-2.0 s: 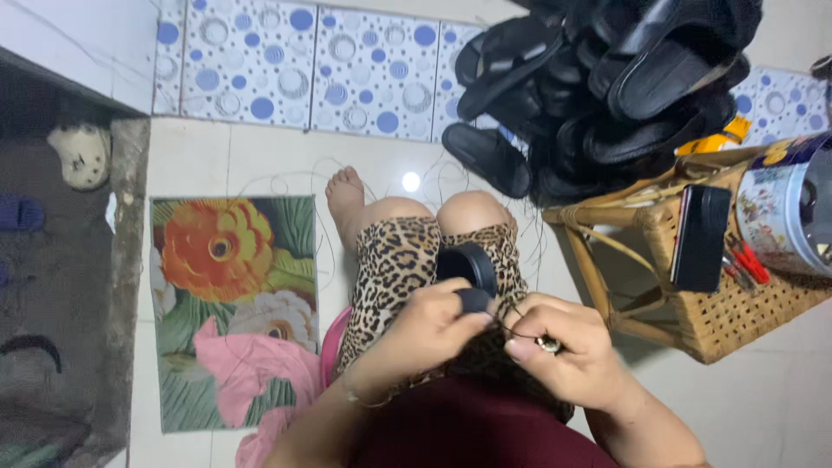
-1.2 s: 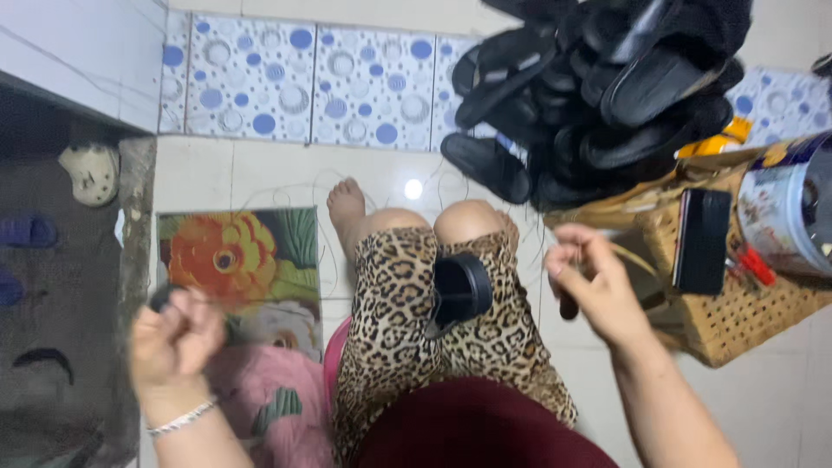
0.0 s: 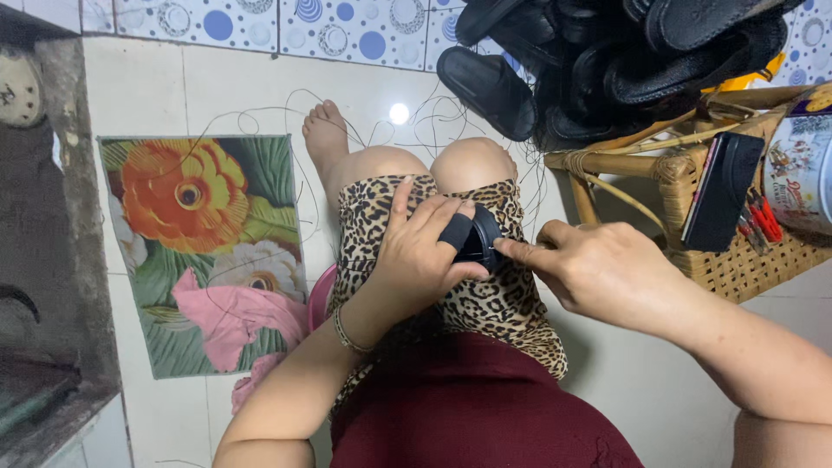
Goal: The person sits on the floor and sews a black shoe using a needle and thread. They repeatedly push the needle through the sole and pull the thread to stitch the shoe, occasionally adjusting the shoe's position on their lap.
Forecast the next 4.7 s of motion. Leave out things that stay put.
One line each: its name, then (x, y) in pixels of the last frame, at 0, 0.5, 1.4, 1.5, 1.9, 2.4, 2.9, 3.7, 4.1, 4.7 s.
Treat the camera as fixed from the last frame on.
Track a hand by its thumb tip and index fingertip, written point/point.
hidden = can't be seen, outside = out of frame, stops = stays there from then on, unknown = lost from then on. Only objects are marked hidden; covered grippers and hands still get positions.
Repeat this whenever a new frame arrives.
black sandal: (478, 238) (474, 236) (470, 237) (475, 240) (476, 252) (468, 257) (468, 246) stops
sewing awl needle: (507, 251) (496, 251) (496, 256) (502, 258) (600, 267) (543, 296) (500, 289) (506, 277) (506, 288) (558, 279)
long black thread: (293, 169) (293, 169) (479, 259) (486, 259) (534, 262) (503, 271) (469, 270) (369, 269) (343, 260) (342, 248)
left hand: (492, 276)/(474, 203) (493, 274)/(472, 200) (481, 274)/(467, 280) (482, 275)/(466, 278) (455, 240)/(461, 206) (445, 246)/(444, 220) (461, 263)/(468, 247) (321, 230)/(364, 242) (215, 198)/(262, 216) (197, 184)/(231, 197)
right hand: (541, 264)/(507, 253) (498, 258)/(510, 250) (511, 265)/(505, 246) (522, 269)/(509, 256) (594, 276)/(569, 220) (531, 280)/(511, 286) (481, 272)/(482, 275) (513, 277)/(514, 287) (507, 298)/(525, 324) (557, 252)/(553, 289)

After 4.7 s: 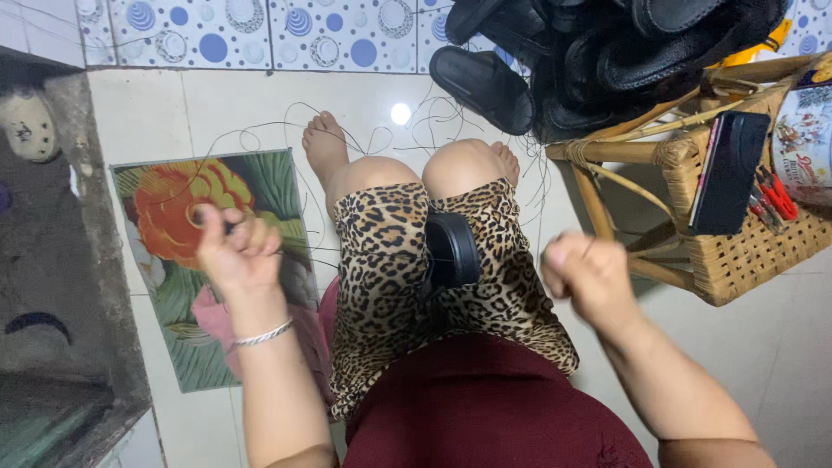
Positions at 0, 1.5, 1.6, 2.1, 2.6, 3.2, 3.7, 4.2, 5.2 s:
black sandal: (451, 250) (463, 249) (469, 242) (459, 252) (470, 247) (472, 243) (459, 239) (484, 252) (455, 248)
sewing awl needle: (556, 276) (545, 236) (548, 257) (507, 255) (506, 254) (488, 252) (491, 251) (505, 258) (504, 285)
long black thread: (341, 260) (499, 244) (493, 258) (360, 260) (277, 183) (277, 183) (448, 256) (482, 263) (453, 283)
left hand: (201, 209)/(234, 218) (450, 252)/(428, 265) (481, 264)/(474, 240) (245, 250)/(231, 258) (474, 282)/(451, 242) (493, 280)/(460, 216) (486, 313)/(489, 290) (472, 269)/(473, 227) (421, 259)/(436, 291)
right hand: (554, 248)/(553, 285) (510, 228)/(528, 244) (503, 255)/(509, 250) (540, 278)/(503, 247) (553, 269)/(504, 248) (497, 263)/(512, 250) (502, 258)/(506, 244) (535, 273)/(509, 248) (489, 283)/(464, 279)

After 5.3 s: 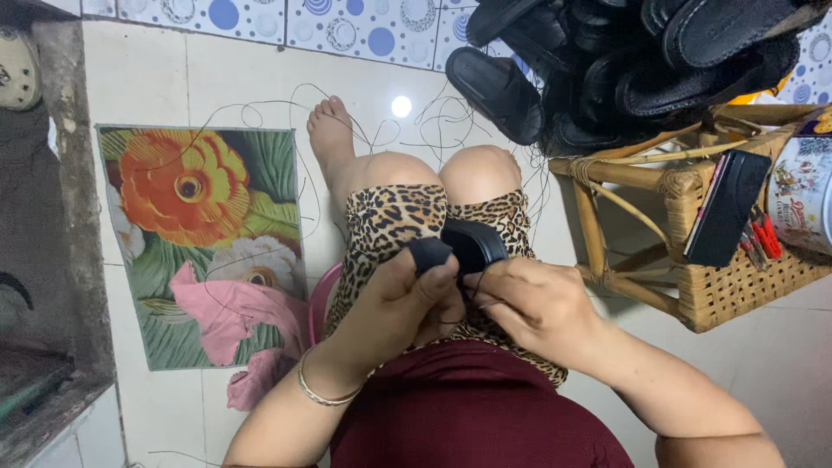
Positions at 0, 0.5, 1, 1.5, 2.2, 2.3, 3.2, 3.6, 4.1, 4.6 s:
black sandal: (474, 247) (474, 247) (474, 247) (477, 250) (472, 267) (471, 266) (467, 263) (481, 270) (491, 265) (488, 264)
sewing awl needle: (484, 295) (827, 189) (553, 277) (547, 247) (588, 263) (579, 268) (521, 305) (536, 297) (547, 291) (517, 283)
long black thread: (468, 283) (557, 240) (509, 277) (508, 237) (417, 242) (394, 237) (326, 255) (463, 286) (315, 181) (315, 181)
left hand: (447, 269)/(459, 300) (285, 223)/(269, 226) (513, 361)/(514, 333) (475, 259)/(449, 292) (324, 227)/(329, 237) (297, 230)/(314, 244) (200, 262)/(212, 273) (482, 312)/(460, 253) (504, 310)/(493, 238) (502, 301)/(496, 236)
right hand: (475, 294)/(473, 292) (817, 158)/(809, 161) (517, 279)/(525, 282) (498, 244)/(525, 266) (544, 246)/(554, 208) (476, 291)/(490, 221) (485, 304)/(502, 257) (552, 309)/(534, 290) (566, 301)/(533, 291) (542, 291)/(524, 289)

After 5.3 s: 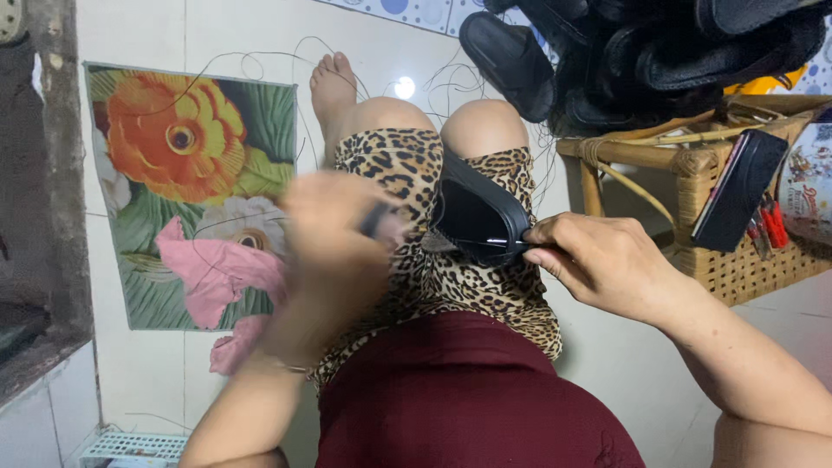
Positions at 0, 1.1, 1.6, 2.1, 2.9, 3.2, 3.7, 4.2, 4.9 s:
black sandal: (478, 216) (501, 219) (491, 221) (495, 209) (495, 209) (482, 209) (479, 204) (479, 216) (492, 218)
sewing awl needle: (515, 243) (630, 262) (573, 308) (565, 273) (563, 266) (557, 247) (555, 232) (641, 207) (550, 242)
long black thread: (449, 239) (556, 246) (534, 263) (474, 245) (532, 254) (525, 230) (529, 218) (420, 214) (310, 108)
left hand: (405, 213)/(397, 208) (486, 232)/(492, 207) (460, 219)/(468, 210) (427, 242)/(428, 234) (514, 295)/(506, 279) (483, 240)/(432, 265) (480, 225)/(438, 252) (280, 197)/(274, 187) (506, 268)/(483, 197)
right hand: (535, 253)/(540, 245) (667, 281)/(633, 232) (567, 278)/(582, 298) (549, 236)/(552, 244) (526, 261)/(543, 278) (508, 240)/(539, 264) (512, 228)/(537, 249) (629, 212)/(656, 146) (561, 267)/(525, 235)

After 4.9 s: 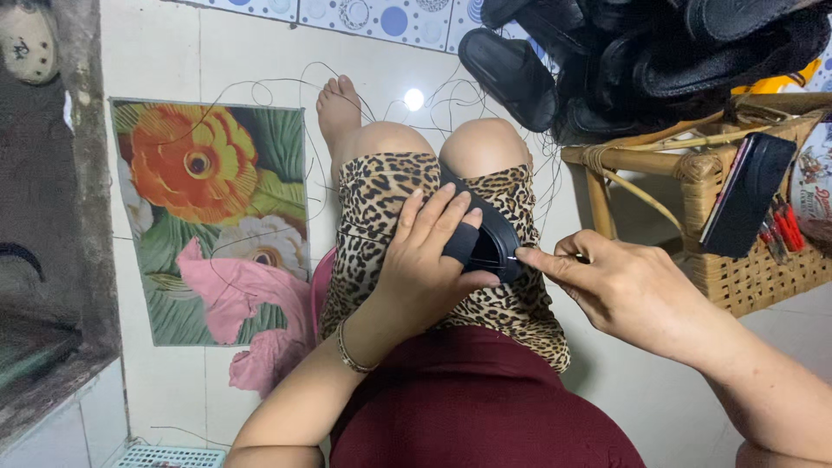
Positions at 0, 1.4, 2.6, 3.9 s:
sewing awl needle: (546, 257) (513, 256) (515, 259) (571, 318)
long black thread: (307, 143) (484, 254) (490, 269) (531, 280)
left hand: (498, 287)/(476, 217) (466, 250)/(477, 240) (486, 275)/(476, 225) (443, 242)/(449, 204)
right hand: (558, 282)/(521, 252) (525, 271)/(525, 243) (552, 278)/(521, 253) (566, 284)/(581, 311)

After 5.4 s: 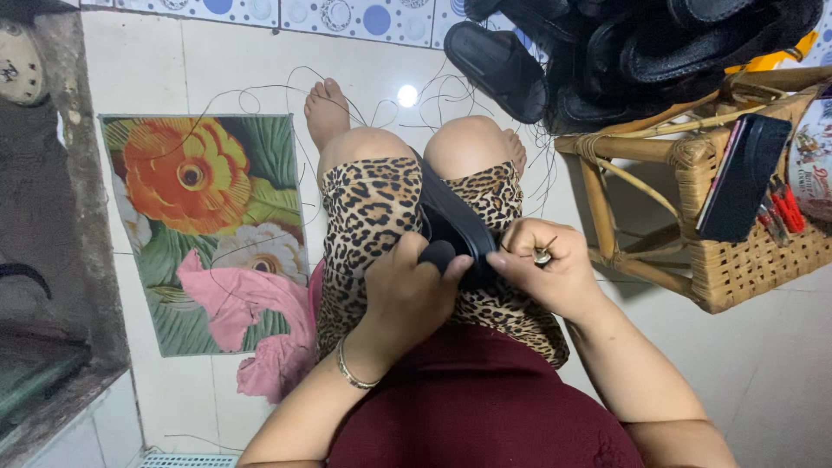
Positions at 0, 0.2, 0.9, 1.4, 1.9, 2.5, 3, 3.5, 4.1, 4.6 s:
black sandal: (455, 224) (456, 220) (448, 253) (458, 183) (443, 199) (451, 205) (448, 191) (438, 184) (447, 198) (445, 193)
sewing awl needle: (542, 255) (541, 250) (537, 235) (574, 225) (556, 250) (530, 285) (525, 277) (501, 276) stops
long black thread: (499, 242) (500, 233) (427, 267) (401, 270) (356, 271) (447, 287) (298, 155) (298, 155) (469, 284) (483, 280)
left hand: (467, 259)/(436, 272) (464, 245)/(437, 279) (377, 276)/(384, 288) (327, 292)/(342, 305) (223, 301)/(244, 313) (442, 298)/(417, 238) (497, 303)/(473, 234) (491, 304)/(472, 236) (465, 311)/(456, 320) (484, 284)/(468, 294)
right hand: (488, 258)/(528, 272) (489, 245)/(525, 268) (480, 228)/(488, 217) (532, 221)/(532, 190) (464, 229)/(457, 190) (550, 301)/(522, 274) (559, 295)/(511, 273) (521, 285)/(507, 275) (511, 278)/(504, 264) (524, 291)/(509, 284)

